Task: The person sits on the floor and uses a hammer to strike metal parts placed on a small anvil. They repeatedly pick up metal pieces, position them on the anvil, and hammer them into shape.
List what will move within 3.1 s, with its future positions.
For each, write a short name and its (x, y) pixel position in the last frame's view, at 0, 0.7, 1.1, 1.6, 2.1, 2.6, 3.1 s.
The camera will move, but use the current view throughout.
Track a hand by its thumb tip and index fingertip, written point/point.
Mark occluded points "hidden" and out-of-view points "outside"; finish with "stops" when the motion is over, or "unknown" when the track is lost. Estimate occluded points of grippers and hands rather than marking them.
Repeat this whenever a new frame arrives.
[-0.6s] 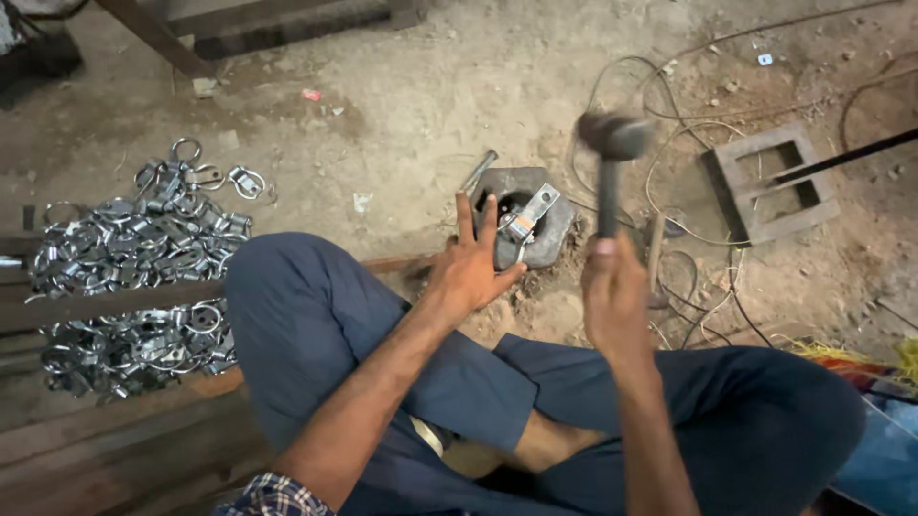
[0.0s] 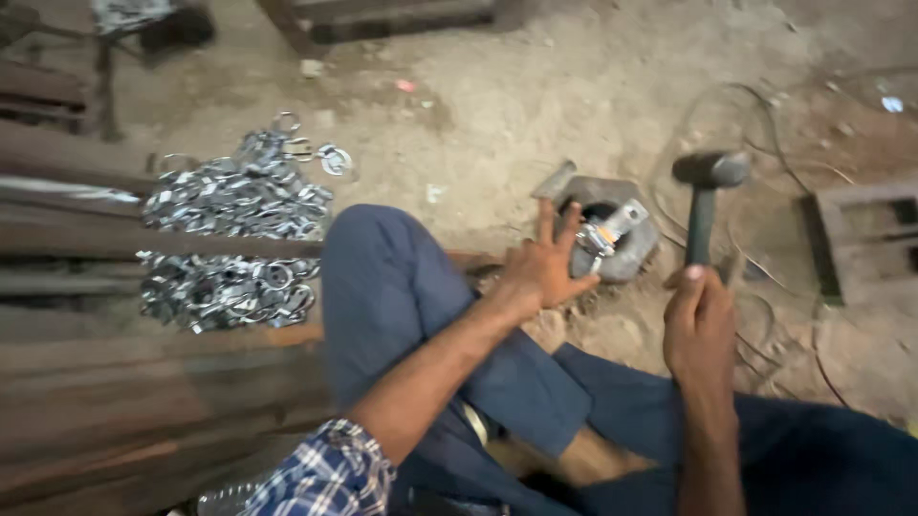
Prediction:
hammer with dark handle: (703, 212) (643, 241) (643, 240) (646, 242) (657, 240) (636, 241) (635, 235)
shiny metal ring with bracket: (604, 236) (590, 241) (598, 225) (584, 214) (580, 223) (596, 241) (600, 230)
left hand: (591, 282)/(572, 203) (581, 281)/(571, 227) (603, 244)/(585, 238) (570, 240)/(579, 199) (549, 253)/(549, 204) (573, 257)/(561, 217) (604, 274)/(567, 205)
right hand: (689, 271)/(665, 291) (651, 278)/(628, 300) (650, 283)/(627, 298) (651, 285)/(629, 297) (659, 281)/(633, 297) (646, 275)/(624, 295) (638, 277)/(643, 262)

